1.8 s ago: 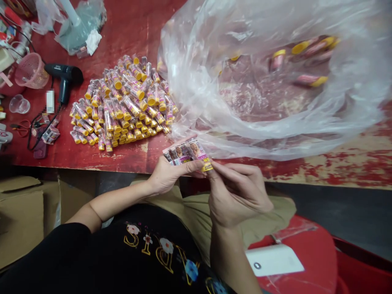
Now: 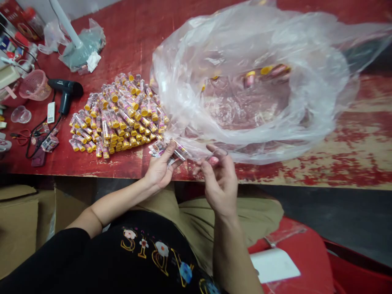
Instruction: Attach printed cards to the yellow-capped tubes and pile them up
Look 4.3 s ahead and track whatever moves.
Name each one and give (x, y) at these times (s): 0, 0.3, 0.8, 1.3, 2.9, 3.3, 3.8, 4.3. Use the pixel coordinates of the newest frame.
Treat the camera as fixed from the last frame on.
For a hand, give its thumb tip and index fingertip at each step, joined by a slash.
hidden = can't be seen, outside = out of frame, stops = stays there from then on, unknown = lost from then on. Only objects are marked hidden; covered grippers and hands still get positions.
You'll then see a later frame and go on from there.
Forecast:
stack of printed cards: (163, 151) (164, 153) (168, 151) (169, 157) (163, 140) (183, 144) (195, 151) (183, 155)
yellow-capped tube: (209, 162) (200, 172) (197, 166) (194, 163) hidden hidden hidden hidden
yellow-capped tube: (249, 80) (249, 80) (249, 80) (249, 80) hidden (209, 143) (248, 165) (231, 176)
left hand: (180, 142)/(174, 142) (180, 142)/(177, 146) (190, 152)/(182, 150) (195, 166)/(188, 148) (172, 130)/(170, 132) (199, 133)/(195, 133) (221, 141)/(192, 148) (208, 148)/(191, 152)
right hand: (200, 161)/(205, 147) (193, 176)/(203, 167) (199, 181)/(209, 161) (203, 175)/(207, 165) unknown

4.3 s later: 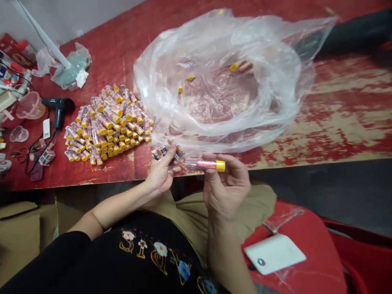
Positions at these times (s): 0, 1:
stack of printed cards: (165, 153) (170, 162)
yellow-capped tube: (206, 165) (185, 158)
left hand: (183, 143)/(174, 149) (198, 171)/(186, 171)
right hand: (207, 168)/(219, 158) (195, 168)/(198, 158)

